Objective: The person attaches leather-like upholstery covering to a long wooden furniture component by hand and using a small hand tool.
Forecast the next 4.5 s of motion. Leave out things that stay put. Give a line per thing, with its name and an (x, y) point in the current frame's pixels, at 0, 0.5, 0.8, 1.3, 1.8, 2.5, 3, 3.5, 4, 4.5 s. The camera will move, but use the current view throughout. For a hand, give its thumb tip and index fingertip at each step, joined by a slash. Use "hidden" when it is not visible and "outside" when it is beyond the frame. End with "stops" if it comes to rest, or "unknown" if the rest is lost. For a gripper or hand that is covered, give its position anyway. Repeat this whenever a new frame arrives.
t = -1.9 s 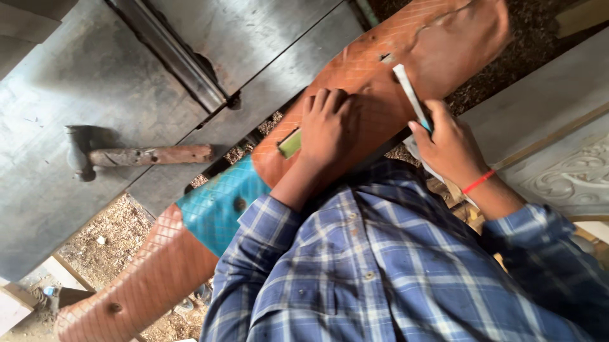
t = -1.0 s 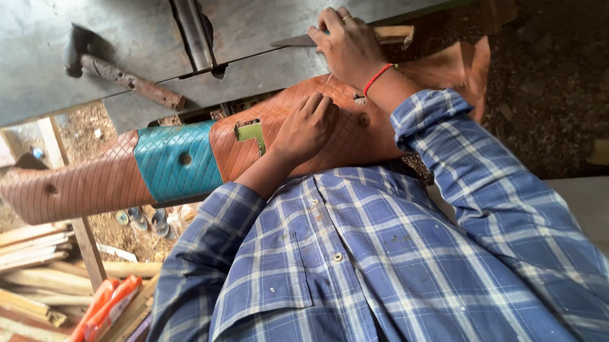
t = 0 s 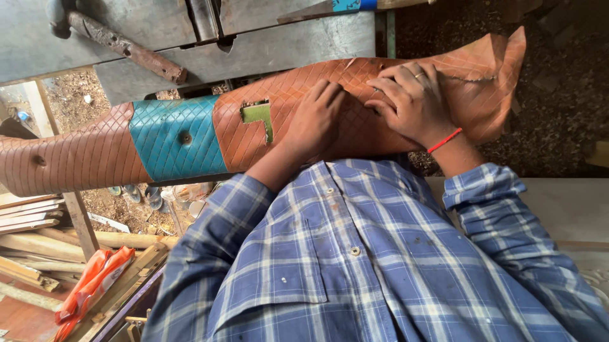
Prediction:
left hand: (341, 114)/(346, 99) (282, 92)/(276, 86) (266, 92)/(255, 88) (274, 96)/(265, 91) (270, 92)/(261, 86) (269, 96)/(261, 88) stops
right hand: (368, 103)/(373, 84) (360, 115)/(364, 105) (349, 109)/(358, 111) (345, 101)/(357, 108) (355, 102)/(350, 100) (351, 108)/(366, 108) (357, 111)/(365, 107) (361, 103)/(355, 101) (354, 109)/(362, 104) (354, 104)/(360, 104)

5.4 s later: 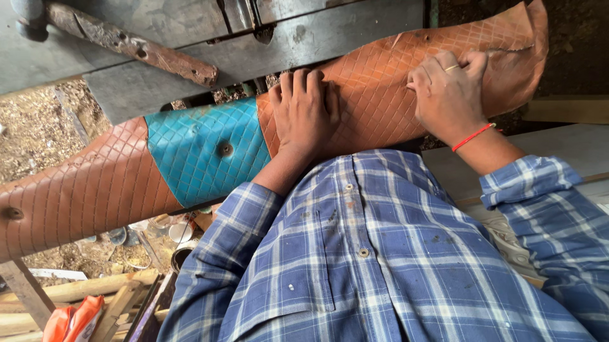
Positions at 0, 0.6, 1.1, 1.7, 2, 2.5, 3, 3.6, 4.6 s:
left hand: (331, 87)/(318, 76) (340, 94)/(330, 78) (404, 95)/(407, 86) (408, 90)/(410, 80) (412, 84)/(408, 76) (388, 79)/(393, 72) (347, 68)/(339, 58) stops
right hand: (412, 82)/(418, 89) (457, 68)/(461, 68) (432, 54)/(431, 51) (432, 54)/(432, 49) (435, 55)/(434, 47) (432, 59)/(432, 58) (412, 81)/(416, 88) (418, 76)/(422, 80) (410, 85)/(414, 89)

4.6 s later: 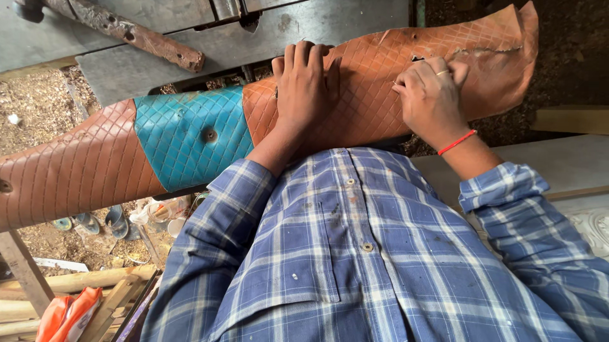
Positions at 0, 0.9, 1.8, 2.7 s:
left hand: (336, 62)/(325, 52) (337, 64)/(326, 53) (368, 80)/(364, 70) (335, 67)/(348, 65)
right hand: (403, 83)/(407, 87) (407, 78)/(409, 83) (396, 47)/(399, 38) (390, 54)/(392, 41)

